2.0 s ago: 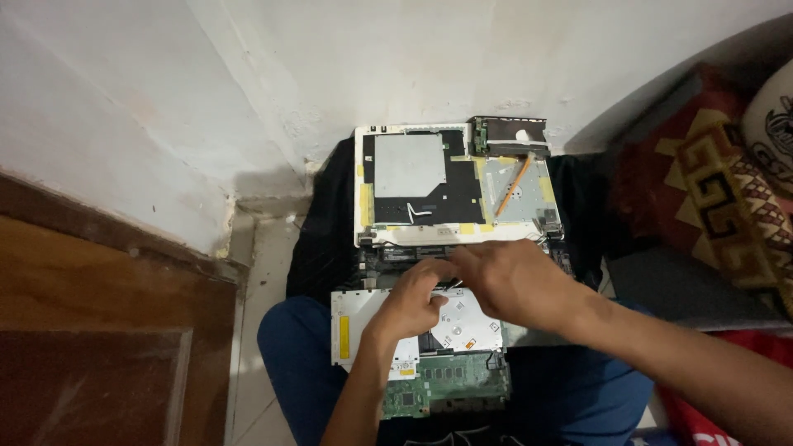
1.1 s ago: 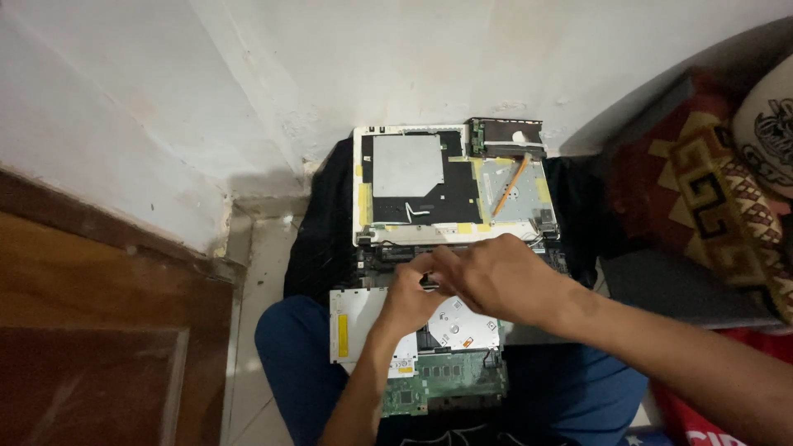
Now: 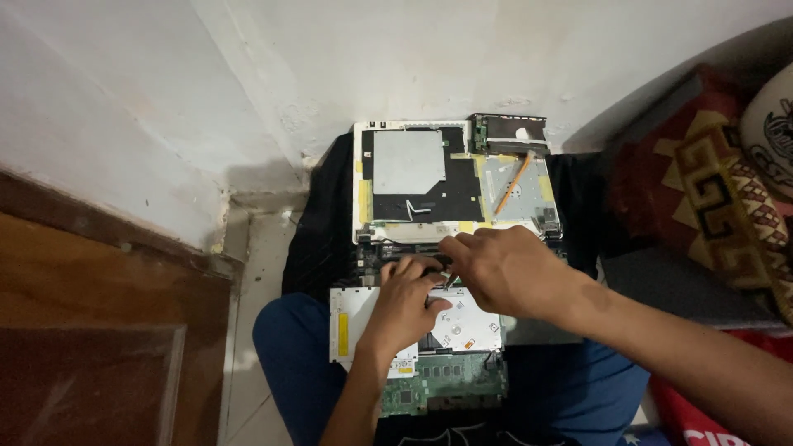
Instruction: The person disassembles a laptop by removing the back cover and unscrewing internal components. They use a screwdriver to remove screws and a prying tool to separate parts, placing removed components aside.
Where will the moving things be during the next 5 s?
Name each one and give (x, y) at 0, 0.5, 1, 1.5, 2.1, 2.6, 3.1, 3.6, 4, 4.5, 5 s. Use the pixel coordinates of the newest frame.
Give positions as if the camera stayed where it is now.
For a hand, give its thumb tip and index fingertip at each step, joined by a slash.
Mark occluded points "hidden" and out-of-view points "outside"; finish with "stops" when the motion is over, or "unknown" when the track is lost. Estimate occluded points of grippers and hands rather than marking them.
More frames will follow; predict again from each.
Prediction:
right hand: (461, 265)/(457, 260) (463, 271)/(460, 266) (462, 266)/(466, 269) stops

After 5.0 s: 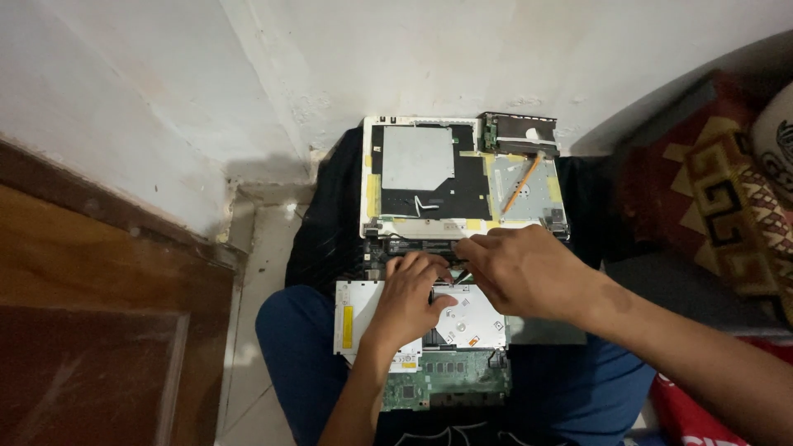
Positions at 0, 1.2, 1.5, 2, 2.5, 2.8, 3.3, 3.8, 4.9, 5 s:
black screwdriver: (461, 276) (588, 302) (595, 307) (598, 302) (569, 303) (539, 305) (512, 324) (495, 331) (455, 314) (453, 313)
left hand: (451, 301)/(448, 285) (535, 305)/(530, 294) (548, 307)/(546, 299) (547, 304)/(545, 297) (469, 326)/(447, 285) (466, 347)/(444, 285) (464, 348)/(443, 288) (463, 348)/(442, 289) (446, 324)/(449, 288) (445, 322)/(457, 295)
right hand: (475, 266)/(477, 268) (622, 302)/(614, 295) (625, 307)/(617, 299) (635, 307)/(627, 300) (613, 323)/(598, 306) (579, 325)/(562, 306) (535, 345)/(532, 328) (515, 352)/(515, 330) (485, 332)/(489, 337) (481, 327)/(484, 331)

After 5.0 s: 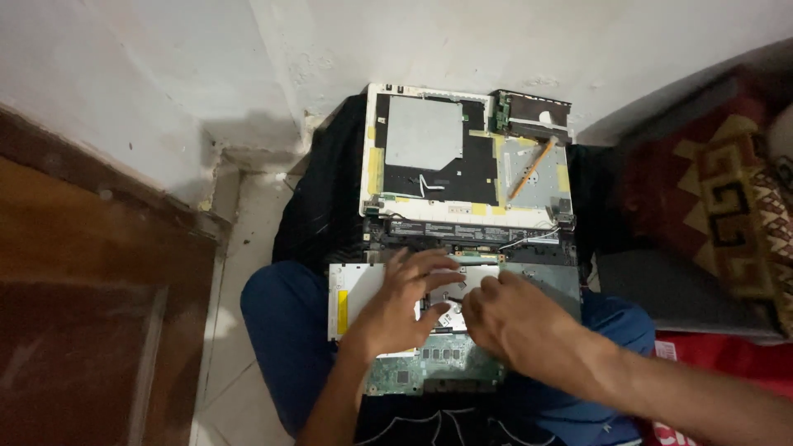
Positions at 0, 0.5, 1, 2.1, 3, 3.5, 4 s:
left hand: (448, 310)/(463, 283) (452, 298)/(462, 301) (458, 297)/(463, 307) (478, 302)/(475, 304) (473, 304)/(484, 301) stops
right hand: (485, 317)/(487, 321) (470, 309)/(466, 301) (457, 308)/(470, 298) (472, 301)/(491, 302) (479, 300)/(471, 280) (472, 299)/(477, 295) (479, 302)/(486, 298)

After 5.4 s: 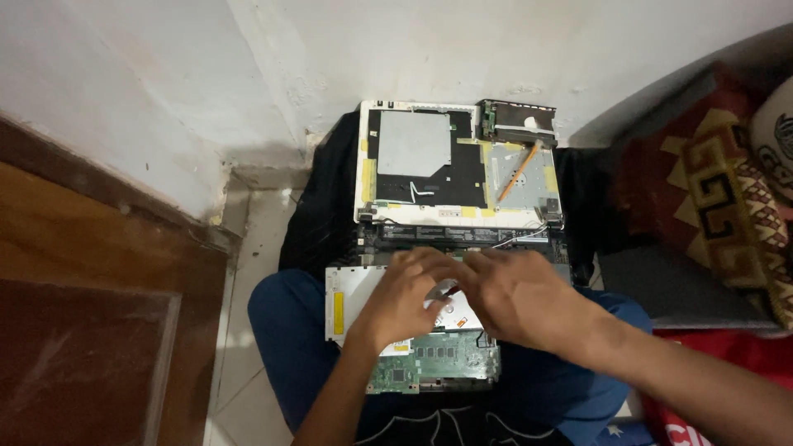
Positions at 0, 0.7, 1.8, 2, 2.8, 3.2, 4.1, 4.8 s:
black screwdriver: (450, 290) (452, 290) (574, 309) (572, 313) (603, 301) (596, 302) stops
left hand: (449, 301)/(456, 289) (434, 299)/(444, 277) (533, 302)/(525, 297) (537, 305)/(531, 301) (561, 294)/(555, 285) (525, 297)/(520, 292) (520, 288)/(525, 285) (513, 288)/(521, 287)
right hand: (465, 287)/(472, 293) (467, 282)/(480, 299) (616, 316)/(603, 311) (611, 322)/(598, 315) (648, 319)/(636, 314) (645, 322)/(635, 319) (638, 323)/(628, 321) (639, 323)/(628, 321)

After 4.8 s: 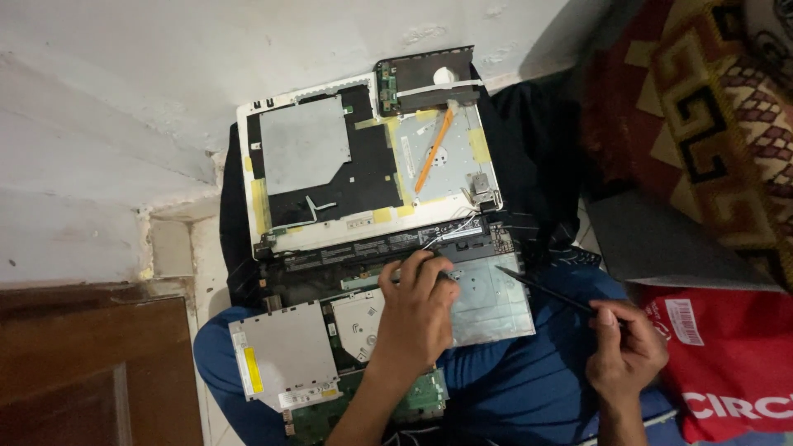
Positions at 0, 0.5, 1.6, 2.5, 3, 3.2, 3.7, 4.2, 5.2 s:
left hand: (442, 299)/(449, 298) (446, 299)/(446, 290) (445, 292)/(445, 289) (446, 288)/(443, 283) (474, 300)/(469, 293) (475, 297)/(469, 294) (471, 302)/(475, 298) (492, 307)/(483, 291) (463, 283)/(465, 284)

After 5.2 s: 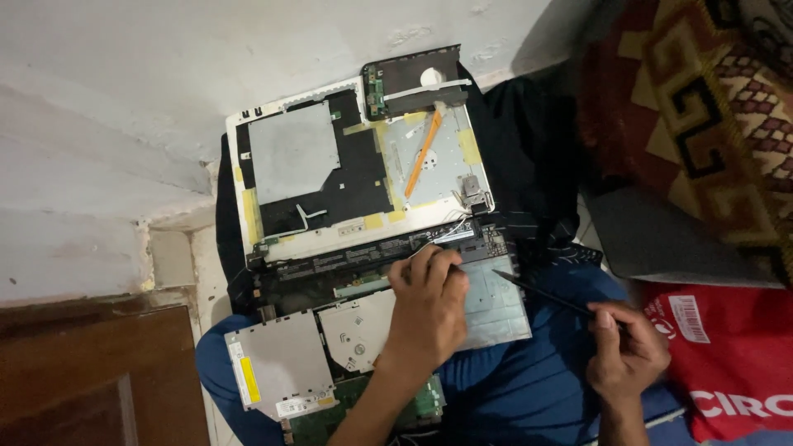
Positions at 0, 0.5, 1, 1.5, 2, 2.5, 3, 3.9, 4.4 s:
black screwdriver: (553, 296) (553, 296) (554, 294) (556, 292) (558, 293) (560, 288) (591, 290) (401, 365) (369, 386)
left hand: (458, 289)/(459, 289) (460, 291)/(463, 288) (423, 293)/(433, 288) (446, 292)/(447, 302) (430, 299)/(439, 286) (396, 310)/(394, 303) (372, 363)/(315, 299) (365, 381)/(330, 308) (358, 377)/(330, 312)
right hand: (606, 311)/(596, 308) (606, 310)/(594, 307) (605, 307)/(595, 304) (606, 305)/(595, 303) (607, 304)/(595, 302) (613, 303)/(602, 299) (627, 324)/(622, 316) (427, 391)/(420, 365) (392, 411)/(405, 425)

